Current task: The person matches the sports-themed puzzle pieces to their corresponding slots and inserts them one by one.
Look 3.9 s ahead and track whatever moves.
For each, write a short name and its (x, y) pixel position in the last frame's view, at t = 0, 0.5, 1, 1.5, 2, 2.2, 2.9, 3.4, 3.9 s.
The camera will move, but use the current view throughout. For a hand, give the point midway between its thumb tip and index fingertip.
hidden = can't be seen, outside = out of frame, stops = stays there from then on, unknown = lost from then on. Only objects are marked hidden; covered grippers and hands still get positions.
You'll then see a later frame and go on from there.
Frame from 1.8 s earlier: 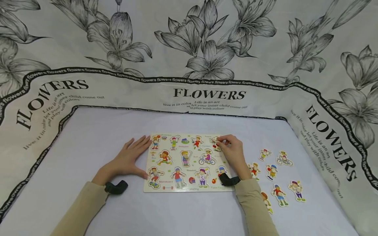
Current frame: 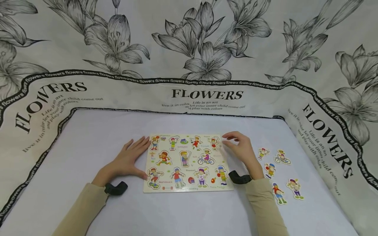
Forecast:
soccer player puzzle piece: (252, 170) (252, 170) (252, 170) (252, 170) (246, 165) (241, 162) (220, 150) (206, 143) (197, 144)
right hand: (229, 139) (251, 147) (256, 167) (257, 168) (251, 162) (246, 159) (225, 146) (209, 139) (202, 140)

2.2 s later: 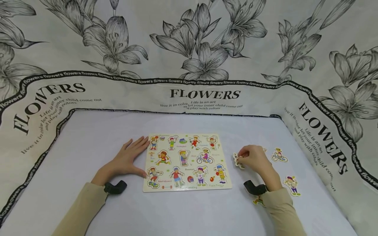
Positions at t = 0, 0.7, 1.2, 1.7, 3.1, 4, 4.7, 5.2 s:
soccer player puzzle piece: (239, 161) (219, 148) (204, 143) (195, 143) stops
right hand: (244, 158) (224, 145) (208, 138) (200, 139) (202, 139) (246, 154) (265, 189) (265, 198)

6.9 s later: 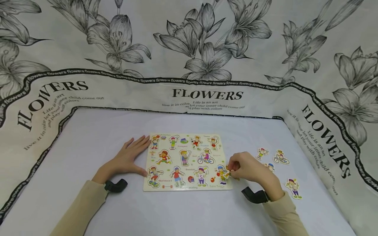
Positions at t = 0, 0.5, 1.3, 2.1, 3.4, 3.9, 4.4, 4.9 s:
runner puzzle piece: (227, 172) (208, 162) (182, 155) (163, 157) stops
right hand: (237, 171) (216, 161) (189, 153) (170, 156) (169, 158) (169, 157) (186, 145) (216, 135)

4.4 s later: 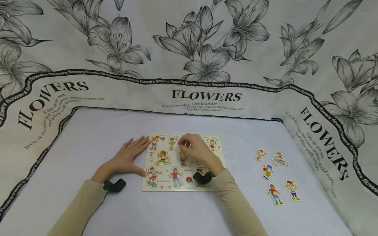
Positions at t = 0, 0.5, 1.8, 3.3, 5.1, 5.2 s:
badminton player puzzle piece: (260, 155) (260, 155) (260, 155) (259, 151) (229, 148) (228, 148)
right hand: (185, 145) (215, 136) (264, 147) (261, 149) (235, 148) (234, 148)

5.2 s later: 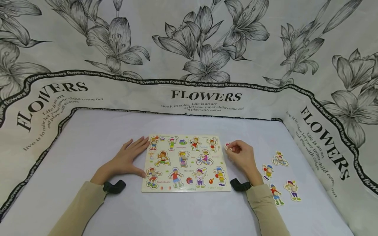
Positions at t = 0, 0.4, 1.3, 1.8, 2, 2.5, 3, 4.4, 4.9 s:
badminton player puzzle piece: (229, 148) (223, 149) (204, 156) (199, 156) (195, 155) (185, 150) (177, 147) (173, 143) (173, 143)
right hand: (234, 149) (229, 150) (211, 157) (204, 156) (200, 155) (191, 150) (182, 147) (177, 142) (178, 142)

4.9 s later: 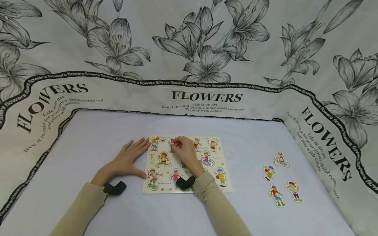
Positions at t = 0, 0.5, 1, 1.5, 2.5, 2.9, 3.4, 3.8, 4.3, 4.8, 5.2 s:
right hand: (178, 143) (178, 144) (186, 140) (200, 137) (240, 142) (257, 146) (272, 154) (275, 165) (274, 171) (273, 171) (268, 168)

